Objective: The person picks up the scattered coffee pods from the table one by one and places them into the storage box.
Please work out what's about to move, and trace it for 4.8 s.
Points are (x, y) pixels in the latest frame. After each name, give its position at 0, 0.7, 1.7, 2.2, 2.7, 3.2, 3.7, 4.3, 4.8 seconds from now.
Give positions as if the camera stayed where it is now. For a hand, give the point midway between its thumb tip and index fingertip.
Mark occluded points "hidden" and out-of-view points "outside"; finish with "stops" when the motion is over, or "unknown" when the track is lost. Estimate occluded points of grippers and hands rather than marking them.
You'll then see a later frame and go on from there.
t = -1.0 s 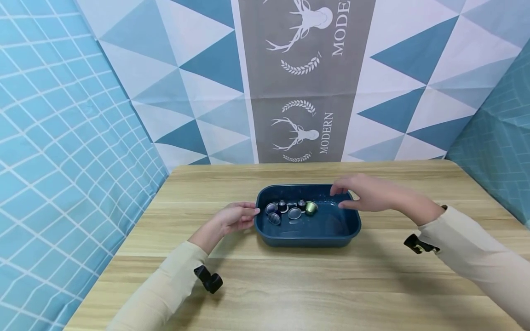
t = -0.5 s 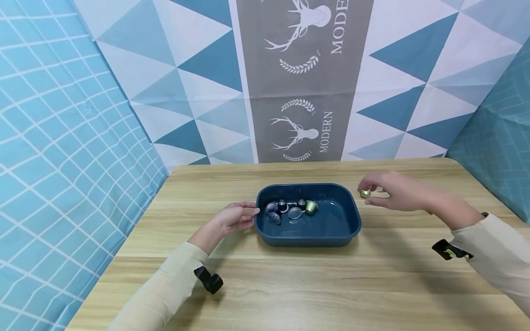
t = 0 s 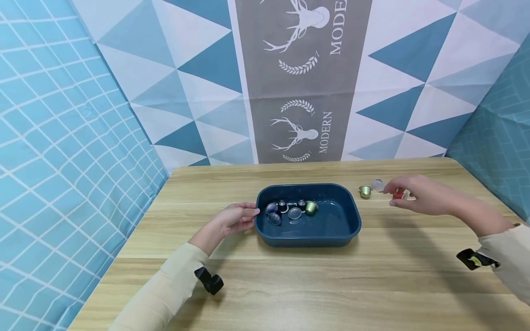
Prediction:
black coffee pod: hidden (427, 208) (427, 208) (424, 203) (421, 199) (421, 202) (421, 208) (419, 209) (410, 207)
right hand: (385, 202) (407, 201) (430, 202) unknown

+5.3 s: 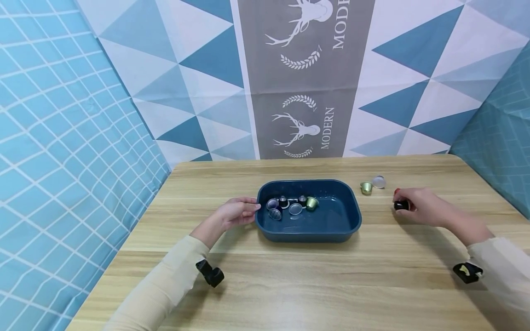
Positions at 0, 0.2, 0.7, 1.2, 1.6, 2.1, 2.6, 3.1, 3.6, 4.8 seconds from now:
black coffee pod: (402, 205) (398, 206) (390, 204) (384, 203) (378, 199) (366, 192) (357, 189) (346, 190) (329, 190) (286, 196)
right hand: (395, 209) (391, 209) (384, 209) (376, 208) (370, 205) (357, 197) (349, 197) (338, 199) (323, 197) (284, 202)

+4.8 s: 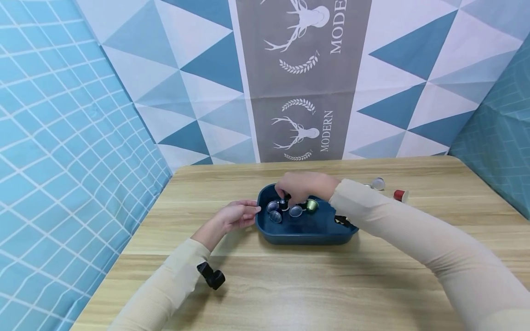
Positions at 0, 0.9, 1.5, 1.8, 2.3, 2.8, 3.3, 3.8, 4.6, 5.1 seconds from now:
black coffee pod: (286, 198) (283, 211) stops
right hand: (283, 204) (277, 209) (294, 201) (306, 197) (326, 192) (344, 187) (364, 186) (382, 190) (399, 195) (395, 197)

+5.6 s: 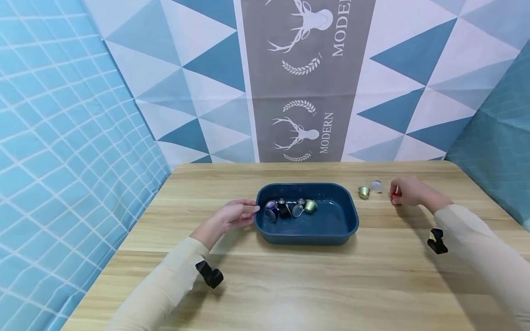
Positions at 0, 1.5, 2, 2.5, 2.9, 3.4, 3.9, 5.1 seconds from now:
red coffee pod: (396, 194) (395, 198) (395, 199) (394, 197) (392, 195) (389, 196) (385, 194) (361, 198)
right hand: (392, 200) (391, 202) (390, 202) (388, 202) (385, 200) (382, 200) (378, 199) (353, 205)

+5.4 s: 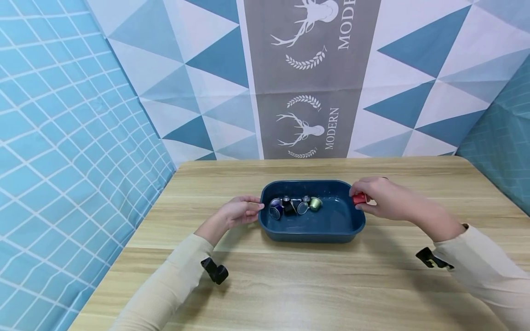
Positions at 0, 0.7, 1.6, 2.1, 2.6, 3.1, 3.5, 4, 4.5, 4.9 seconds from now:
red coffee pod: (359, 199) (342, 200) (332, 209) (337, 220) stops
right hand: (353, 205) (334, 209) (326, 216) (329, 223) (329, 221) (339, 205) (349, 192) (359, 189) (365, 189) (366, 190)

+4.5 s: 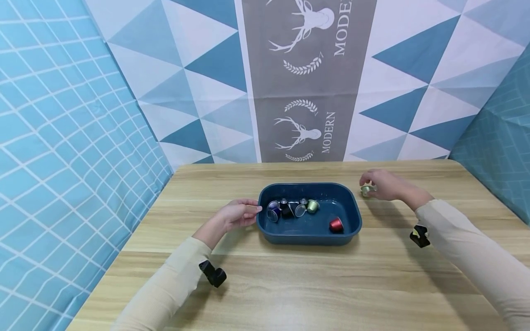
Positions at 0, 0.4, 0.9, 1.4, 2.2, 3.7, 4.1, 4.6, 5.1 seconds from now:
green-gold coffee pod: (367, 190) (367, 190) (366, 190) (365, 190) (362, 190) (349, 194) (338, 193) (330, 198) (325, 201)
right hand: (361, 191) (362, 193) (362, 193) (360, 194) (355, 193) (338, 201) (328, 198) (323, 204) (324, 209)

